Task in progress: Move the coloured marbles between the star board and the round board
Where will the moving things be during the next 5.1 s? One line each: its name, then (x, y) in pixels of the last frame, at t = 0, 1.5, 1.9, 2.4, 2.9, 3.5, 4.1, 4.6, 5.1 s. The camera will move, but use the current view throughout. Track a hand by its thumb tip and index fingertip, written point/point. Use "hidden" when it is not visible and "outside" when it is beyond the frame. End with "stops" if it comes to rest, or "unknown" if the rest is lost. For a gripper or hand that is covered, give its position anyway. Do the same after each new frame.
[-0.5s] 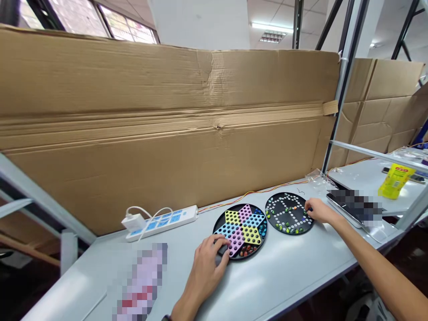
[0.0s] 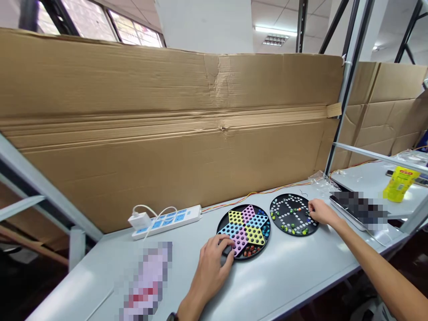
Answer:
right hand: (314, 216)/(313, 214) (276, 207)/(276, 208) (274, 220)/(270, 218) (262, 206)/(260, 205) (245, 210)/(236, 207) (286, 229)/(283, 228) (281, 226)/(277, 227) (260, 210)/(261, 214) (254, 206)/(251, 209)

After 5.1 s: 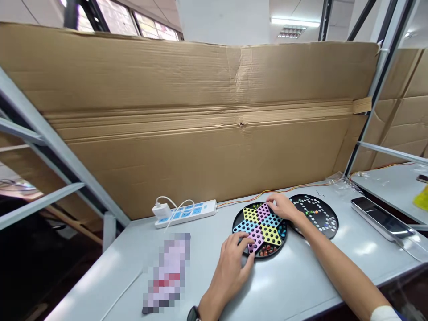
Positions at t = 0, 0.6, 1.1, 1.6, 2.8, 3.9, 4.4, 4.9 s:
right hand: (268, 204)/(265, 206) (317, 236)/(317, 235) (303, 230)/(300, 228) (301, 228)/(300, 230) (262, 206)/(256, 208) (288, 203)/(285, 203) (284, 206)/(281, 207) (283, 204)/(278, 204)

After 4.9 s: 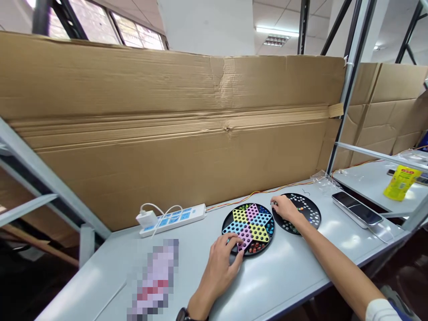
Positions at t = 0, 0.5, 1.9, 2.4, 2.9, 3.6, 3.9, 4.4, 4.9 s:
left hand: (239, 250)/(243, 246) (237, 248)/(241, 243) (238, 250)/(240, 245) (240, 250)/(242, 245) (240, 249)/(243, 244) (231, 246)/(236, 245) stops
right hand: (272, 204)/(267, 204) (227, 222)/(224, 223) (291, 198)/(289, 199) (294, 228)/(287, 233) unknown

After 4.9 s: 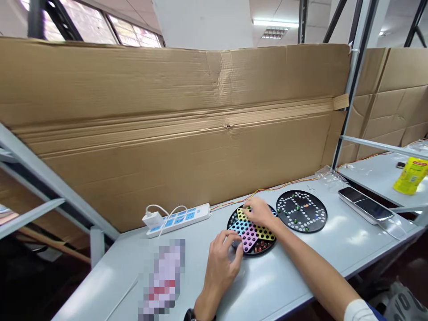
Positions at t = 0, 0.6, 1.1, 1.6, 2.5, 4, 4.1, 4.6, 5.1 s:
left hand: (237, 243)/(241, 244) (238, 243)/(242, 244) (239, 243)/(242, 245) (239, 243)/(242, 244) (226, 242)/(231, 233) (232, 241)/(236, 237) (232, 241)/(237, 237) (224, 240)/(229, 234) (225, 241)/(230, 236)
right hand: (240, 212)/(239, 214) (285, 209)/(289, 209) (282, 210)/(280, 210) (279, 210)/(276, 213) (236, 242)/(230, 232) (294, 195)/(291, 195) (295, 195)/(291, 195) (240, 236)/(237, 234) unknown

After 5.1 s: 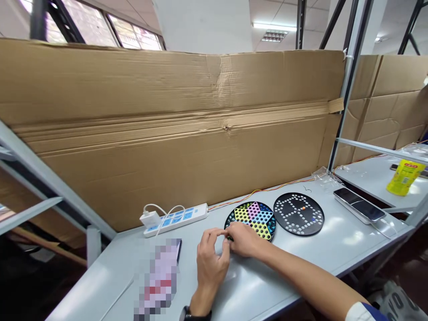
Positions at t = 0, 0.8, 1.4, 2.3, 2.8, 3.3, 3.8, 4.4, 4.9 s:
round black lid board with printed face: (299, 214) (299, 214) (299, 214) (299, 214) (301, 207) (252, 227) stops
left hand: (222, 240)/(227, 236) (225, 238)/(229, 235) (225, 238)/(228, 234) (225, 238)/(229, 235) (227, 238)/(230, 236) (224, 238)/(225, 233) (229, 236)/(226, 226) (228, 237)/(227, 227) (232, 240)/(230, 227)

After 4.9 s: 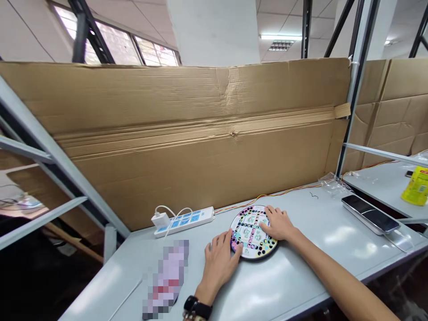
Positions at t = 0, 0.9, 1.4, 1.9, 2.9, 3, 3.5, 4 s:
round black lid board with printed face: (255, 232) (255, 231) (255, 231) (272, 227) (314, 218) stops
left hand: (236, 245)/(234, 232) (240, 234)/(233, 220) (234, 233)/(231, 231) (229, 228)/(234, 223) (234, 231)/(238, 226) stops
right hand: (261, 224)/(261, 211) (265, 218)/(269, 213) (270, 216)/(275, 218) unknown

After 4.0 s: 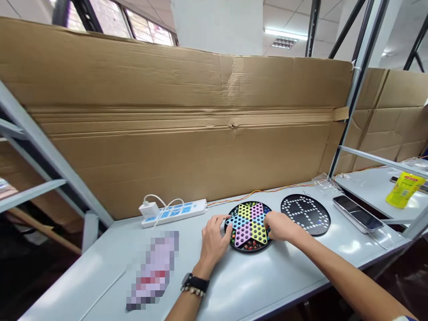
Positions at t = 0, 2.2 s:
right hand: (276, 233)/(268, 233) (281, 225)/(278, 223)

